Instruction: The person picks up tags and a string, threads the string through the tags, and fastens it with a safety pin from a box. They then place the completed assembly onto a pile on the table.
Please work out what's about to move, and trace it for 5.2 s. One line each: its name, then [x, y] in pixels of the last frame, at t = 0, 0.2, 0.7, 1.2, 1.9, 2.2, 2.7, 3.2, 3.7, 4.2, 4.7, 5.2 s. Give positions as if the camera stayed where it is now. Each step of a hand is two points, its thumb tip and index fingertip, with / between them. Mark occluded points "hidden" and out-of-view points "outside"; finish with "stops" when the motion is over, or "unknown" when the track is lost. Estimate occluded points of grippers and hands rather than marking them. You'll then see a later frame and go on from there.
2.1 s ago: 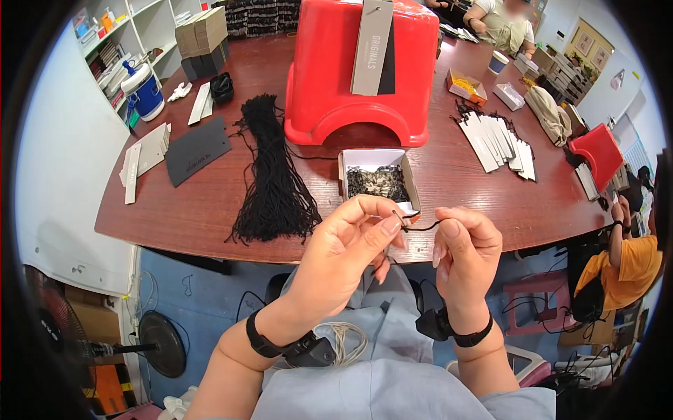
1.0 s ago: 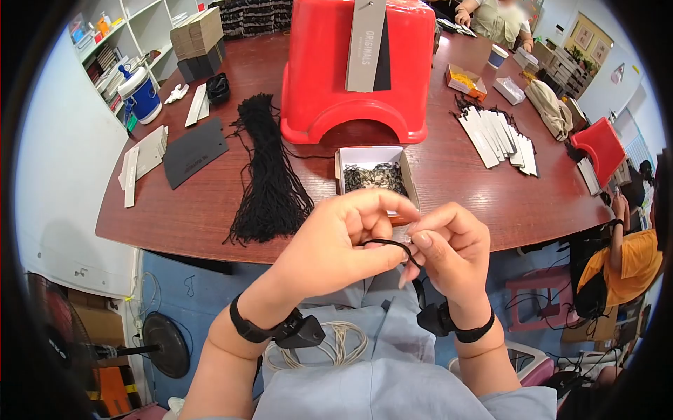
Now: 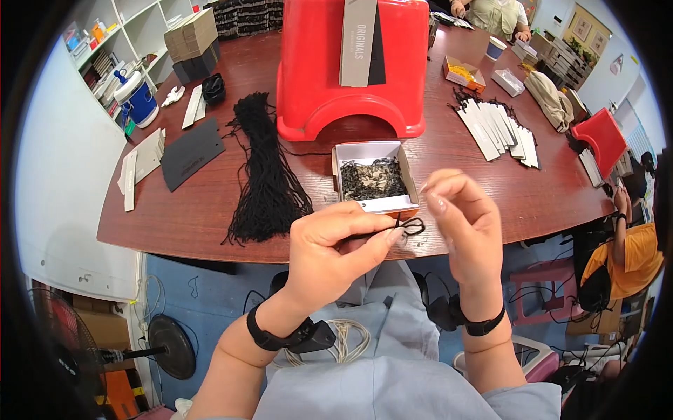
black string: [405, 225] [405, 225] [410, 229] [424, 231] [414, 230] [414, 233] [413, 234] [413, 224] [420, 226] [416, 231] [416, 223] [404, 260]
left hand: [389, 236]/[394, 220] [393, 238]/[397, 224] [398, 231]/[406, 212] [402, 238]/[414, 227] [391, 231]/[398, 215] [395, 232]/[399, 213] [394, 232]/[397, 217] [378, 224]/[389, 210] [396, 240]/[407, 212] [381, 229]/[389, 207] [395, 219]/[407, 205] [377, 272]/[382, 256]
right hand: [430, 195]/[426, 186] [421, 220]/[430, 192] [415, 233]/[415, 219] [438, 213]/[423, 203] [424, 228]/[418, 212] [418, 230]/[420, 219] [416, 231]/[418, 224] [436, 235]/[437, 233] [441, 234]/[438, 231] [443, 239]/[442, 236] [445, 230]/[431, 206] [433, 256]/[429, 266]

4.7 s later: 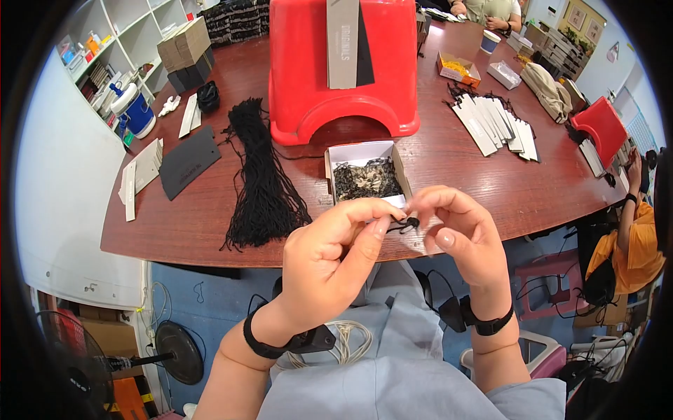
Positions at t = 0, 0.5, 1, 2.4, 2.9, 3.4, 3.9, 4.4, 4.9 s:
black string: [404, 225] [394, 262] [389, 285] [386, 49] [387, 47] [384, 38] [363, 21] [369, 33] [398, 42]
grey ORIGINALS tag set: [343, 41] [343, 41] [343, 41] [347, 40] [355, 45] [340, 38] [340, 39] [344, 70] [338, 133]
left hand: [381, 221]/[393, 207] [367, 275]/[372, 259] [325, 284]/[326, 276] [328, 66]/[321, 57] [342, 50]/[334, 50] [340, 33]/[340, 47] [333, 26]/[331, 16] [338, 60]/[336, 42] [337, 119]/[337, 101]
right hand: [435, 230]/[420, 207] [424, 257]/[421, 267] [459, 293]/[451, 296] [374, 58]/[375, 49] [376, 62]/[378, 63] outside [376, 17]/[361, 19] outside/[346, 10] outside

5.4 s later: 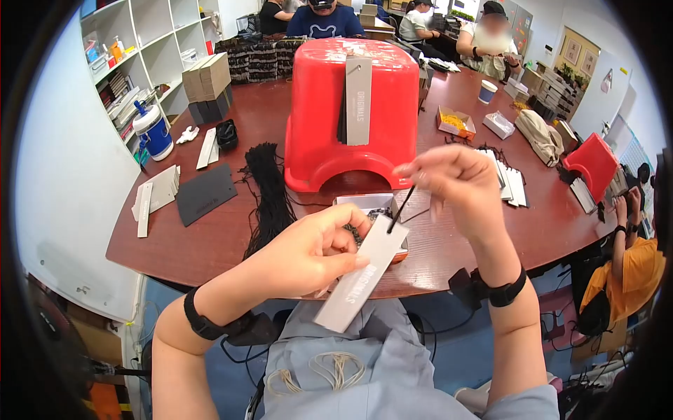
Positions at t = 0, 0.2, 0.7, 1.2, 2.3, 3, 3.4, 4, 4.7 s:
black string: [404, 205] [417, 199] [383, 221] hidden hidden hidden hidden hidden hidden
grey ORIGINALS tag set: [362, 273] [350, 286] [387, 275] [451, 169] [458, 184] stops
black string: hidden hidden hidden hidden [365, 317] [356, 237] [360, 230] [367, 232] [369, 238]
small safety pin: hidden hidden hidden hidden hidden hidden [368, 220] [375, 234] [373, 238]
left hand: [367, 262]/[368, 241] [357, 279]/[358, 259] [381, 253]/[381, 236] [327, 201]/[325, 185] [354, 326]/[350, 324] [343, 251]/[345, 234] [350, 240]/[351, 229] [356, 237]/[357, 230] [359, 240]/[359, 232]
right hand: [422, 180]/[417, 167] [471, 144]/[476, 144] [444, 162]/[438, 163] [465, 178]/[467, 185] [364, 323]/[351, 326] [369, 235]/[368, 227] [374, 218]/[375, 214] [387, 227]/[379, 201] [385, 240]/[377, 195]

